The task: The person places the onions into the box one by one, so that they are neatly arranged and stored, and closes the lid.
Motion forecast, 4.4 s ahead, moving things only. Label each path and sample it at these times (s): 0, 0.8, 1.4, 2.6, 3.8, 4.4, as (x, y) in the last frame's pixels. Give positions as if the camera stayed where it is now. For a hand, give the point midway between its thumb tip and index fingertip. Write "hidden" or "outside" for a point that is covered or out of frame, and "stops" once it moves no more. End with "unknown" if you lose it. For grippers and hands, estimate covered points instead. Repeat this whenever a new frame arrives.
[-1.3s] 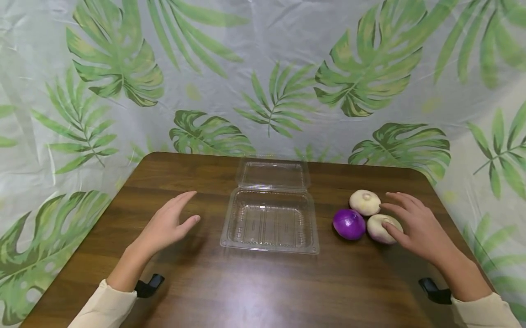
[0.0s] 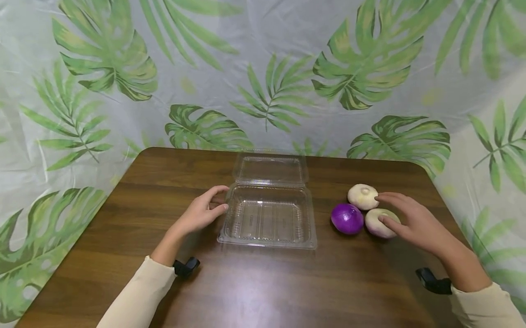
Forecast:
right hand: (378, 209) (363, 204) (361, 203) (383, 218) (384, 222) (390, 218)

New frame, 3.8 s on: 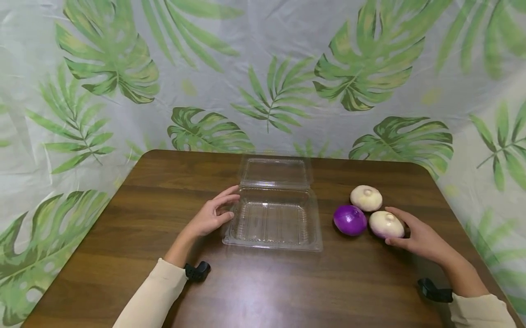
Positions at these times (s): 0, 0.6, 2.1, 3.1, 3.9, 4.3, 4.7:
white onion with purple base: (386, 225) (391, 221) (390, 200) (375, 185) (331, 177) (315, 179) (311, 180)
right hand: (386, 223) (392, 219) (391, 199) (376, 184) (333, 175) (318, 177) (312, 179)

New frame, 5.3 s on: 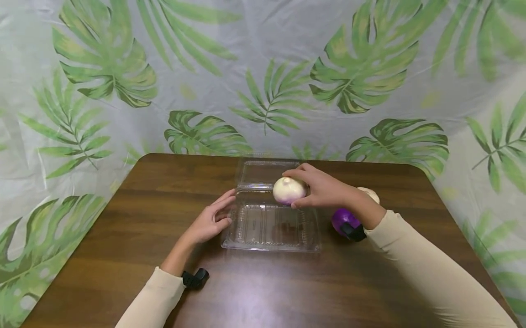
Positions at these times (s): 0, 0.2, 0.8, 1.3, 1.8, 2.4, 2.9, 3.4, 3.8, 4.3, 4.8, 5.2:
white onion with purple base: (289, 191) (283, 192) (275, 195) (267, 195) (260, 207) (256, 213) stops
right hand: (291, 190) (285, 192) (277, 194) (268, 195) (262, 206) stops

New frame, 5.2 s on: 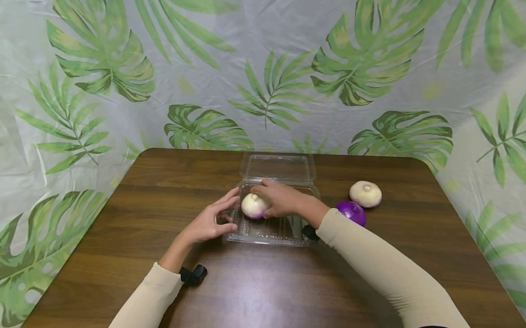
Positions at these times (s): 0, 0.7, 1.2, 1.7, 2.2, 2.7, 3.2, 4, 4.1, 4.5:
purple onion: (350, 215) (350, 215) (350, 215) (350, 215) (350, 215) (346, 221) (346, 226) (345, 226) (345, 226) (348, 230)
right hand: (261, 203) (299, 193) (348, 195) (372, 209) (361, 217) (352, 219) (349, 223) stops

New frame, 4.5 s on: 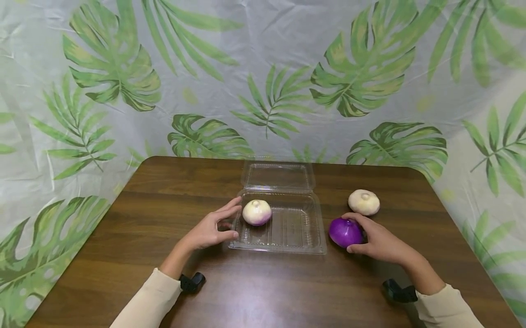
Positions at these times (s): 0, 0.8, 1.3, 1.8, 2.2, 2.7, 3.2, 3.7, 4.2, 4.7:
purple onion: (346, 232) (366, 229) (366, 228) (358, 218) (350, 215) (336, 210) (319, 208) (305, 212) (293, 222) (290, 225)
right hand: (346, 232) (367, 226) (367, 225) (357, 219) (349, 215) (335, 212) (319, 209) (306, 212) (294, 222) (291, 223)

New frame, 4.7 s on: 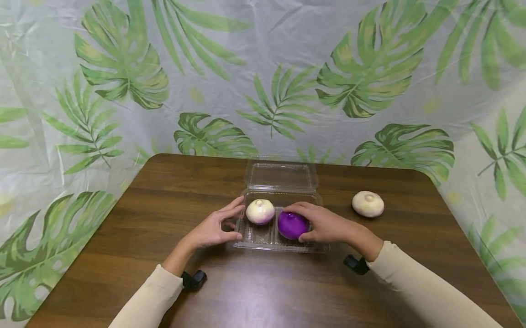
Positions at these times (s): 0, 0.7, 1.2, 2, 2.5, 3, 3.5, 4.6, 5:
purple onion: (293, 224) (288, 226) (285, 231) stops
right hand: (295, 223) (290, 224) (291, 227) (290, 227) (305, 215) (363, 212) (376, 220) (366, 221) (374, 217)

